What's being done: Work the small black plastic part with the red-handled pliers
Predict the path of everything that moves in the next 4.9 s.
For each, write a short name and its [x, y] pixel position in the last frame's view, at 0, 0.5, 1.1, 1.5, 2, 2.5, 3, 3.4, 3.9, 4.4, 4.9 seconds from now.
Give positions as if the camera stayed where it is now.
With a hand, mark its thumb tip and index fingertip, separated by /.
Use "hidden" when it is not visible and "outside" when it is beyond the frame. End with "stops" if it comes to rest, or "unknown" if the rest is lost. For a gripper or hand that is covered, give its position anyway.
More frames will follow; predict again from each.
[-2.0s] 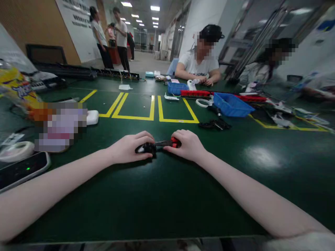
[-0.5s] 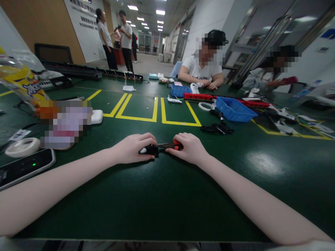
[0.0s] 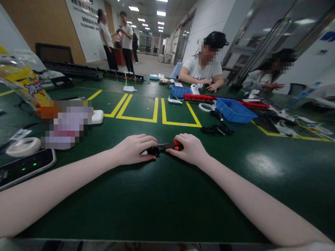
left hand: [153, 156]/[157, 148] [153, 155]/[158, 147] [153, 156]/[157, 147] [153, 155]/[158, 147] [152, 155]/[157, 147] [152, 156]/[159, 146] [153, 156]/[159, 143] [153, 157]/[158, 143] [153, 159]/[159, 145] [153, 160]/[162, 145] [153, 159]/[164, 145]

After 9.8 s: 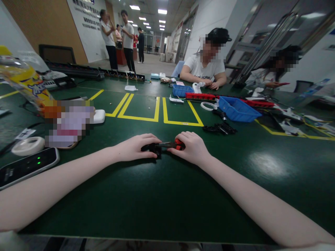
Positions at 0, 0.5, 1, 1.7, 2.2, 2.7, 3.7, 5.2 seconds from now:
left hand: [156, 156]/[164, 144] [156, 157]/[165, 142] [155, 157]/[164, 139] [155, 154]/[162, 133] [156, 154]/[160, 131] [156, 155]/[162, 133] [156, 157]/[164, 140] [157, 155]/[161, 142]
right hand: [168, 149]/[177, 144] [169, 148]/[177, 144] [170, 146]/[177, 140] [170, 145]/[173, 141] [170, 145]/[172, 141] [171, 143]/[169, 138] [170, 146]/[168, 140] [177, 150]/[180, 138]

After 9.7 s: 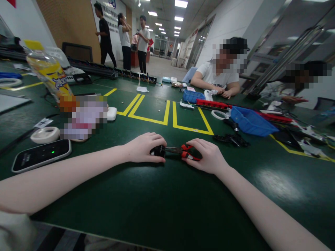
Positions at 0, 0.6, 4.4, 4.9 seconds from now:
red-handled pliers: [185, 151] [186, 151] [187, 146] [189, 145]
right hand: [184, 158]/[186, 146] [185, 157]/[187, 145] [189, 150]/[189, 137] [191, 150]/[191, 136]

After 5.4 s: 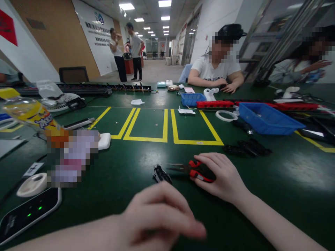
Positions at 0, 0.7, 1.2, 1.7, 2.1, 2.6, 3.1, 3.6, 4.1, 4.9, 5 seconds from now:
red-handled pliers: [193, 169] [191, 173] [190, 173] [191, 173] [192, 172] [192, 173] stops
left hand: [169, 213]/[187, 210] [166, 194]/[164, 155] [164, 190]/[163, 154] [162, 189]/[165, 159] [163, 190]/[168, 164] [162, 189]/[167, 167] [162, 188]/[168, 169] [161, 188]/[169, 169] [162, 188]/[170, 169] [161, 187]/[164, 174] [161, 187]/[164, 175]
right hand: [197, 174]/[195, 157] [190, 180]/[189, 163] [190, 180]/[191, 163] [190, 180]/[192, 163] [190, 179]/[192, 162] [190, 181]/[192, 164] [190, 184]/[190, 167] [190, 185]/[190, 168] stops

